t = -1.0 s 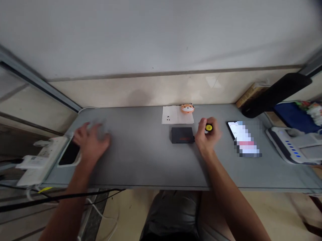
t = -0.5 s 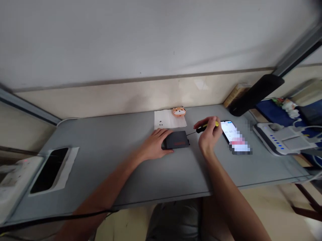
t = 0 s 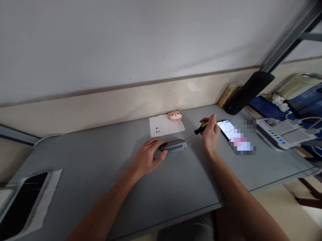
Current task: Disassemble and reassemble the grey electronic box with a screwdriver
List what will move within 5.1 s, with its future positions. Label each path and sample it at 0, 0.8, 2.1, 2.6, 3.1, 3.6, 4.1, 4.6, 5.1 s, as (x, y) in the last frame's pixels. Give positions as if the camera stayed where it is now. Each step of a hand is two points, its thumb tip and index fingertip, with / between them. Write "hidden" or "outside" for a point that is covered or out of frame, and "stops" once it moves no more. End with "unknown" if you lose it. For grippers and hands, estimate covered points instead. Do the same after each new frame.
black and yellow screwdriver: (201, 129) (179, 129) (184, 132) (183, 132) (186, 129) (176, 130) (194, 125) (200, 128) (200, 128)
tiny black screw: (157, 132) (157, 132) (157, 132) (157, 132) (157, 132) (157, 132) (170, 128) (177, 134) hidden
tiny black screw: (159, 131) (159, 131) (161, 143) (160, 141) hidden hidden hidden hidden hidden
left hand: (165, 150)/(168, 146) (156, 149)/(159, 144) (149, 141)/(156, 140) (153, 144)/(160, 142) (155, 149)/(163, 147) (157, 148)/(162, 147) (159, 146)/(165, 144) (169, 142)/(172, 141) (173, 143)/(178, 139)
right hand: (216, 113)/(201, 123) (184, 122)/(177, 128) (195, 116)/(185, 128) (193, 116)/(184, 129) (198, 114)/(187, 126) (179, 125)/(174, 129) (211, 112)/(195, 122) (215, 112)/(203, 124) (214, 112)/(204, 124)

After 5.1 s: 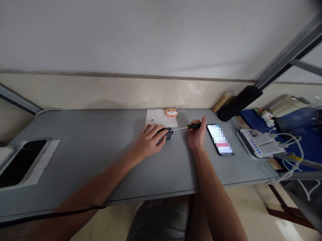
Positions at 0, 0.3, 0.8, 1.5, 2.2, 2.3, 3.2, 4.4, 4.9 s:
black and yellow screwdriver: (190, 127) (189, 127) (192, 126) (181, 120) (170, 124) (170, 123) (174, 125) stops
left hand: (164, 134)/(168, 132) (164, 134)/(169, 131) (162, 135)/(170, 133) (161, 136)/(170, 134) (146, 125)/(151, 120) (147, 125)/(152, 120) (146, 127)/(155, 124) (147, 127)/(155, 127) (148, 127)/(155, 128)
right hand: (205, 115)/(195, 124) (204, 115)/(194, 124) (206, 117)/(197, 124) (192, 113)/(181, 119) (171, 123)/(168, 122) (172, 122)/(169, 122) (185, 116)/(174, 123) (188, 116)/(175, 124) (188, 115)/(176, 124)

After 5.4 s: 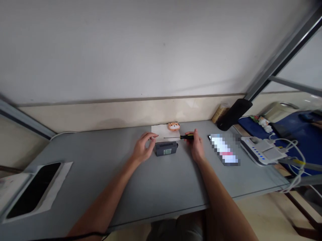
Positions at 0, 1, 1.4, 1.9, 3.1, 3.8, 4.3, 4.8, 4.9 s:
black and yellow screwdriver: (184, 137) (192, 136) (195, 136) (193, 137) (175, 138) (183, 136) (191, 138) stops
tiny black screw: (158, 135) (158, 135) (158, 135) (158, 135) (158, 135) (164, 135) (172, 140) hidden hidden
tiny black screw: (165, 139) (172, 134) (174, 136) hidden hidden hidden hidden hidden hidden
left hand: (154, 139)/(158, 138) (167, 147)/(167, 144) (169, 160)/(172, 143) (162, 142)/(163, 150) (153, 143)/(160, 149) (160, 147)/(168, 147) (161, 147)/(169, 145) (161, 147)/(172, 142) (162, 148)/(173, 141)
right hand: (196, 127)/(184, 135) (206, 126)/(194, 134) (208, 126)/(197, 133) (208, 126)/(194, 135) (182, 132)/(175, 137) (195, 127)/(184, 133) (204, 126)/(196, 135) (203, 126)/(193, 135) (203, 126)/(192, 135)

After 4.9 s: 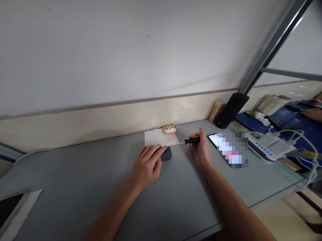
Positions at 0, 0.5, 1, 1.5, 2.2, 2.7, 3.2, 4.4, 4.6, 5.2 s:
grey electronic box: (163, 154) (163, 154) (166, 154) (166, 156) (167, 156) (165, 156) (164, 155) (171, 157) (170, 158) (167, 157)
black and yellow screwdriver: (189, 141) (189, 140) (192, 139) (191, 140) (194, 139) (193, 141) (192, 140) (211, 171) (208, 176) (204, 176)
left hand: (157, 156)/(170, 146) (158, 156)/(169, 148) (160, 156)/(172, 148) (161, 156)/(172, 151) (162, 157)/(172, 151) (154, 152)/(163, 150) (151, 150)/(159, 151) (163, 153)/(165, 151) (161, 154)/(165, 152) (154, 152)/(160, 152)
right hand: (201, 126)/(191, 137) (201, 126)/(192, 137) (206, 125)/(196, 136) (205, 126)/(196, 136) (207, 125)/(197, 137) (205, 126)/(197, 137) (205, 129)/(197, 138) (224, 162)/(211, 167) (216, 162)/(209, 172) (210, 166)/(203, 173)

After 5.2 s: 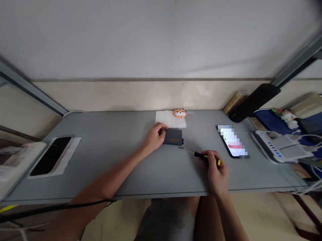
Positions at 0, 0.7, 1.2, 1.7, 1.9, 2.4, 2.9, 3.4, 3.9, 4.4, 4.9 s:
black and yellow screwdriver: (201, 156) (190, 158) (191, 157) (200, 153) (202, 152) (206, 153) (209, 151) (207, 152) stops
left hand: (161, 130)/(167, 131) (165, 132)/(170, 133) (168, 134)/(172, 137) (177, 142)/(177, 143) (175, 138)/(177, 140) (163, 120)/(163, 121) (152, 119)/(155, 118) (155, 122)/(161, 122) (154, 121)/(157, 121) (154, 122)/(156, 122) (159, 124)/(160, 126)
right hand: (209, 149)/(201, 155) (196, 156)/(189, 156) (197, 158)/(189, 156) (213, 153)/(200, 153) (216, 152)/(202, 152) (220, 150)/(205, 151) (211, 152)/(207, 150) (210, 152)/(206, 151) (210, 151)/(206, 151) (210, 150)/(206, 151) (209, 150)/(206, 155)

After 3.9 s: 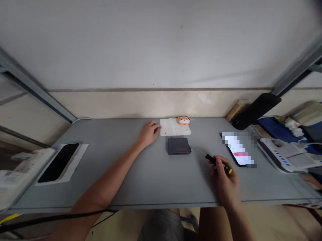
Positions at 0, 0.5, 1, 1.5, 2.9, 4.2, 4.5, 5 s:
grey electronic box: (179, 146) (179, 146) (179, 146) (179, 146) (179, 146) (170, 150) (177, 156) (181, 157)
black and yellow screwdriver: (212, 159) (212, 160) (211, 161) (211, 160) (210, 158) (202, 132) (202, 135) (197, 134)
left hand: (159, 128)/(162, 128) (159, 129)/(161, 129) (164, 131)/(165, 133) (164, 132)/(166, 131) (162, 129)/(164, 131) (168, 139)/(174, 141) (174, 145)/(179, 145) (176, 142)/(177, 143)
right hand: (216, 158)/(212, 158) (216, 158)/(212, 159) (215, 158)/(212, 163) (218, 156)/(210, 159) (217, 156)/(209, 159) (201, 123)/(203, 131) (203, 127)/(202, 134) (199, 123)/(197, 132)

